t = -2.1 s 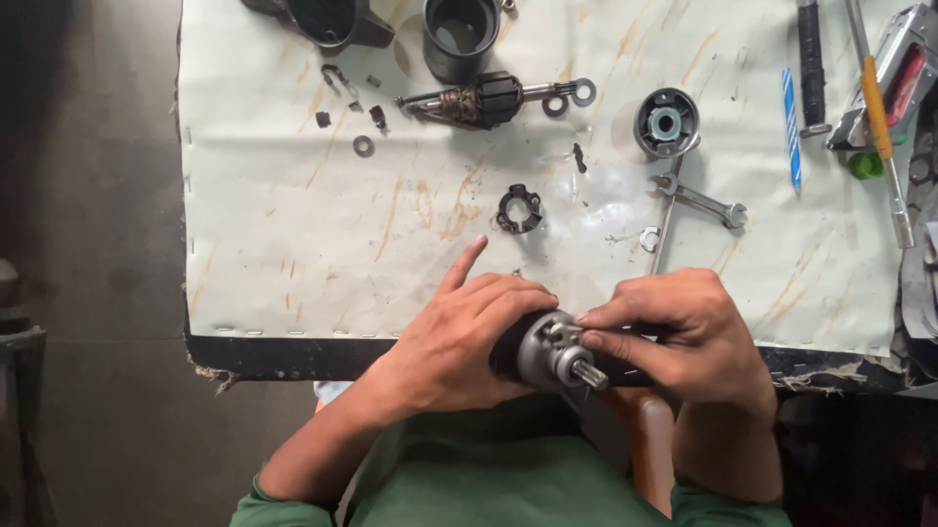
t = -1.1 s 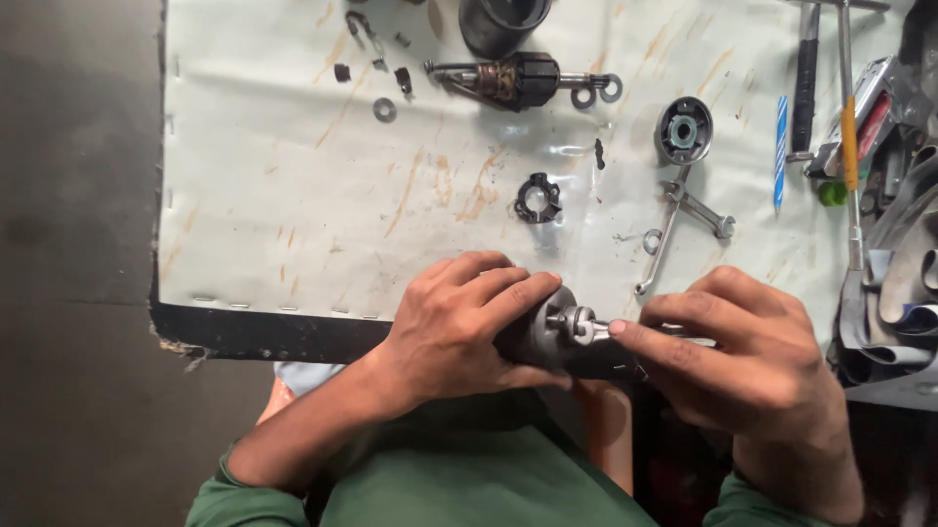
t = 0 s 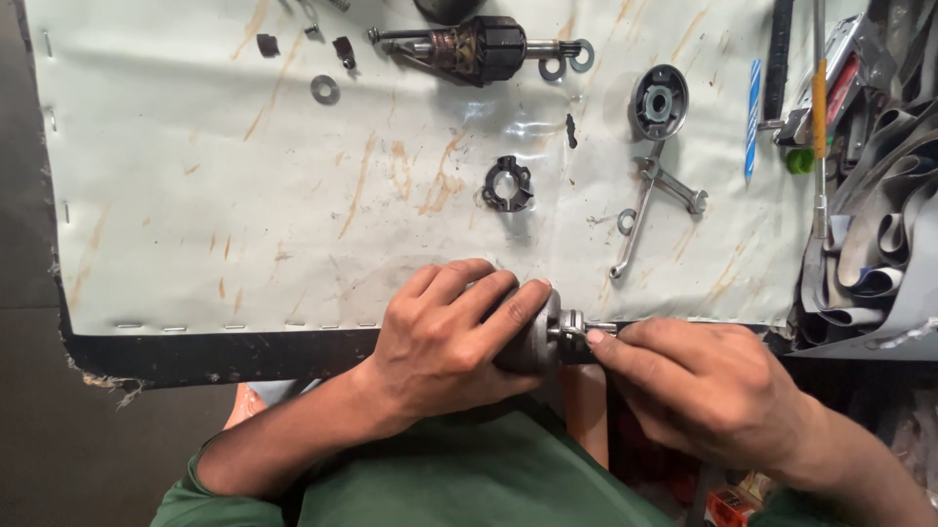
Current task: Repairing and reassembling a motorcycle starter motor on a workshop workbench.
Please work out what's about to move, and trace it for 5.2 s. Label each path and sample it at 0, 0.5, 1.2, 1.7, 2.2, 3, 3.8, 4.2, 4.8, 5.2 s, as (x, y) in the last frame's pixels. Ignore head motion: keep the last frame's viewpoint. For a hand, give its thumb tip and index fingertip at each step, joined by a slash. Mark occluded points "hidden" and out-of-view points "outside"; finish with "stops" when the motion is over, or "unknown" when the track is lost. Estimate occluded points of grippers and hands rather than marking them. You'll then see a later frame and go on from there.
grey assembled starter motor: (528, 337) (532, 337) (532, 350) (527, 353) (493, 335) (438, 287) (429, 278) stops
small open-ended spanner: (592, 337) (617, 347) (627, 339) (594, 351) (590, 339) (518, 290) (536, 265) (531, 262) (529, 259) (523, 253)
left hand: (529, 366)/(544, 288) (534, 375)/(548, 286) (540, 369)/(552, 299) (535, 378)/(554, 302) (514, 352)/(518, 282) (450, 328)/(450, 241) (440, 318)/(449, 225) (440, 313)/(451, 222) (438, 307)/(449, 218) (432, 312)/(448, 219)
right hand: (623, 374)/(598, 332) (628, 355)/(608, 322) (601, 344)/(606, 323) (647, 386)/(610, 346) (586, 351)/(569, 329) (531, 300)/(539, 285) (504, 272)/(516, 259) (512, 265)/(521, 254) (506, 262)/(520, 252) (496, 258)/(495, 258)

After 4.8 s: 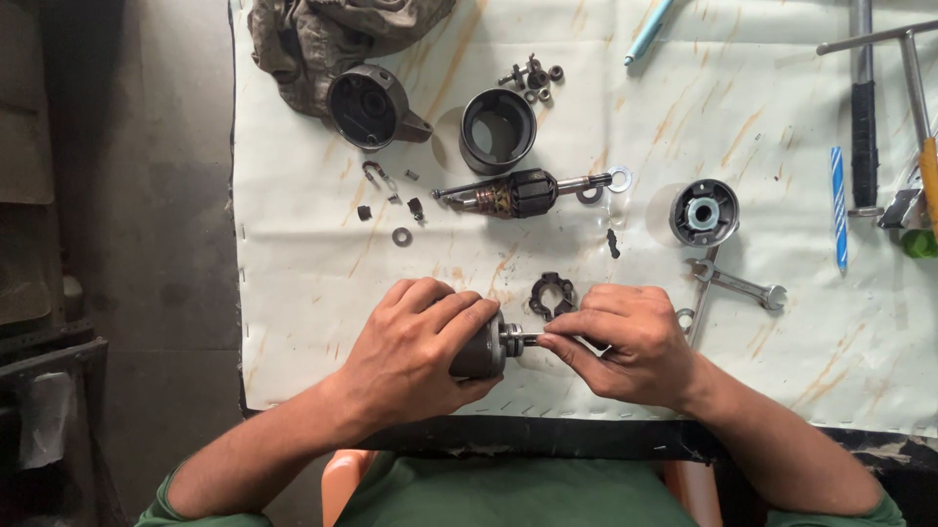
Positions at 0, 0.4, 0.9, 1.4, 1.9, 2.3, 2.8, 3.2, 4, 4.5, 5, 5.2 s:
small open-ended spanner: (563, 338) (570, 330) (544, 353) (534, 346) (524, 356) (547, 357) (529, 359) (522, 353) (551, 361) (519, 352) stops
left hand: (489, 378)/(491, 303) (484, 381)/(490, 304) (488, 400)/(494, 322) (484, 391)/(492, 316) (484, 390)/(487, 314) (482, 386)/(485, 315) (481, 392)/(487, 318) (483, 390)/(486, 316) (480, 387)/(489, 318) (475, 379)/(487, 315) (471, 369)/(488, 314) (465, 367)/(487, 314)
right hand: (543, 340)/(553, 331) (543, 335)/(544, 334) (551, 362)/(559, 350) (540, 355)/(537, 343) (545, 371)/(533, 351) (531, 371)/(531, 353) (526, 368)/(525, 359) (528, 369)/(521, 350) (530, 374)/(525, 359) (524, 364)/(521, 350) (540, 366)/(520, 347) (529, 364)/(516, 342)

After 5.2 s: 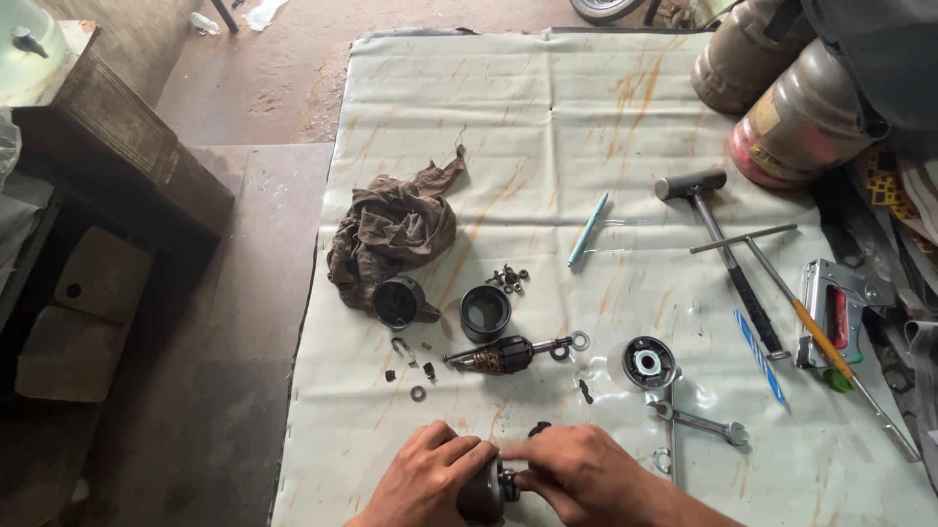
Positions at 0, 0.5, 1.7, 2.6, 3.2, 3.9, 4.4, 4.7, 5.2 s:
small open-ended spanner: (511, 474) (513, 478) (514, 479) (541, 451) (513, 465) (513, 463) (515, 460) (522, 460) (503, 461)
left hand: (473, 507)/(488, 448) (474, 489)/(489, 448) (472, 478)/(490, 448) outside/(479, 452) (482, 516)/(476, 441) (481, 510)/(478, 441) stops
right hand: (525, 483)/(511, 462) (537, 486)/(519, 469) (544, 476)/(521, 468) (530, 461)/(523, 447) (521, 466)/(515, 453) (517, 465)/(515, 452) (517, 466)/(514, 454) (522, 473)/(508, 453) (517, 468)/(505, 450)

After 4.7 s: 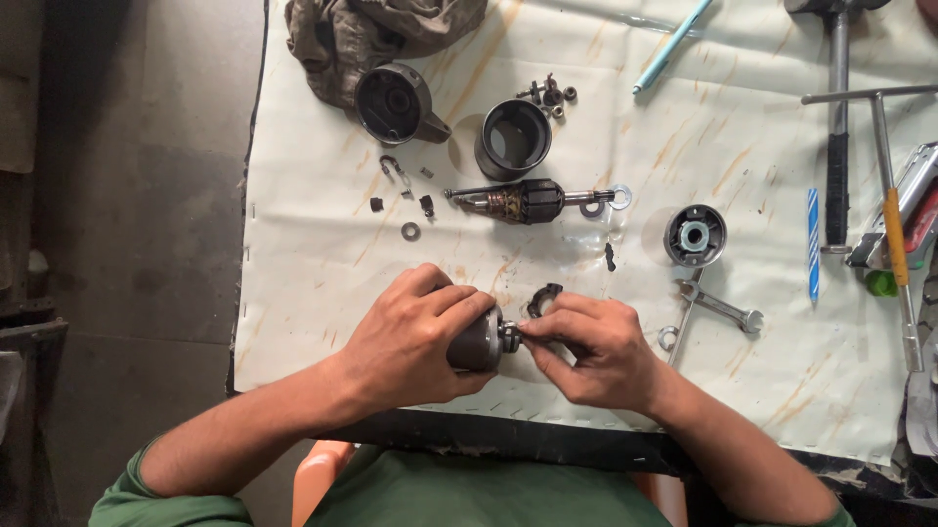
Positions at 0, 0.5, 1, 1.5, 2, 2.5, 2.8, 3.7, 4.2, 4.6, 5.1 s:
grey assembled starter motor: (473, 341) (474, 344) (478, 352) (482, 346) (482, 341) (482, 336) (451, 300) (451, 343) stops
small open-ended spanner: (539, 332) (519, 334) (559, 337) (527, 340) (520, 330) (564, 298) (607, 288) (563, 328) (558, 333) (557, 335) (526, 355)
left hand: (482, 372)/(488, 304) (483, 372)/(489, 304) (486, 383)/(497, 312) (490, 382)/(499, 309) (492, 376)/(498, 305) (489, 371)/(498, 296) (468, 312)/(483, 263) (484, 338)/(490, 333) (487, 343)/(490, 338) stops
right hand: (534, 344)/(524, 324) (533, 343)/(524, 324) (534, 345)/(531, 336) (541, 350)/(537, 340) (524, 336)/(520, 321) (542, 305)/(534, 297) (611, 305)/(596, 282) (553, 340)/(543, 327) (551, 347)/(535, 331) (551, 348)/(537, 336) (549, 358)/(533, 351)

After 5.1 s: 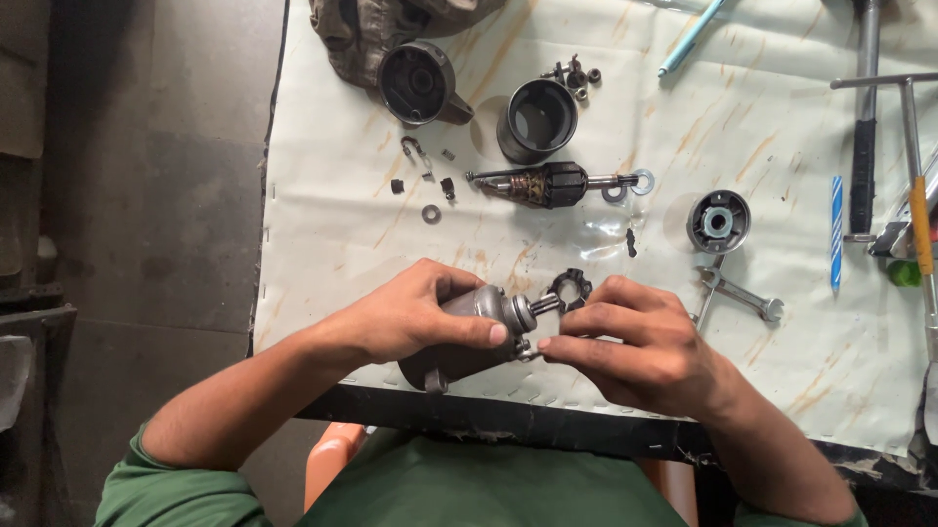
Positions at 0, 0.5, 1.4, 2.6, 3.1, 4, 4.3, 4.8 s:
grey assembled starter motor: (460, 332) (461, 337) (464, 337) (468, 341) (468, 341) (477, 344) (470, 345) (465, 347)
small open-ended spanner: (542, 347) (569, 335) (549, 349) (561, 360) (547, 361) (553, 369) (547, 367) (562, 370)
left hand: (501, 337)/(496, 330) (502, 342)/(499, 334) (506, 347)/(500, 331) (502, 361)/(498, 329) (502, 362)/(498, 329) (508, 374)/(493, 323) (505, 369)/(497, 331) (501, 368)/(497, 331)
right hand: (564, 350)/(551, 343) (573, 343)/(552, 331) (559, 353)/(558, 337) (565, 368)/(561, 352) (557, 370)/(548, 358) (563, 385)/(562, 368) (579, 386)/(560, 366) (579, 398)/(569, 367)

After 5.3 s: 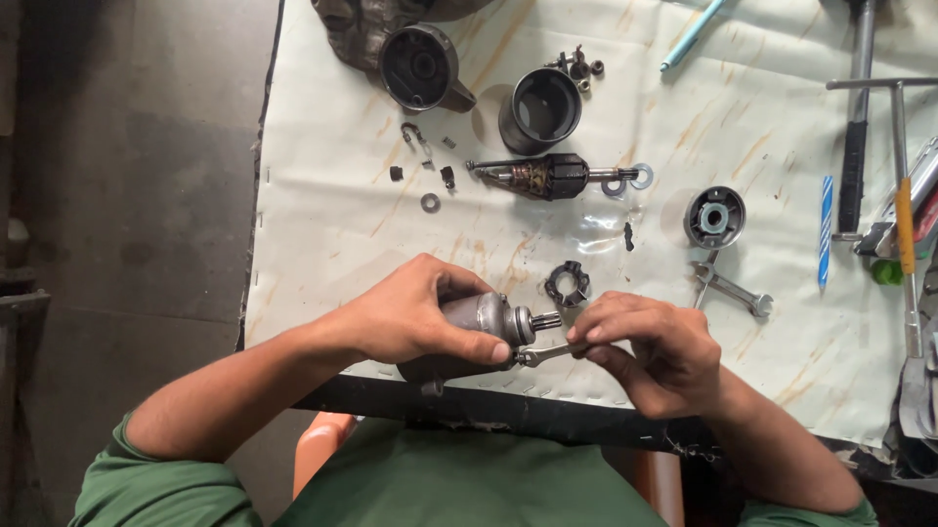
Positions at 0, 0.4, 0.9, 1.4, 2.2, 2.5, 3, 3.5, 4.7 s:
small open-ended spanner: (569, 348) (575, 348) (571, 350) (573, 355) (583, 342) (582, 340) (572, 335) (561, 355) (562, 366)
right hand: (586, 350)/(599, 336) (588, 344)/(595, 330) (588, 353)/(597, 336) (579, 359)/(590, 347) (600, 344)/(597, 334) (600, 344)/(598, 324) (591, 334)/(591, 320) (582, 352)/(576, 343) (584, 370)/(577, 359)

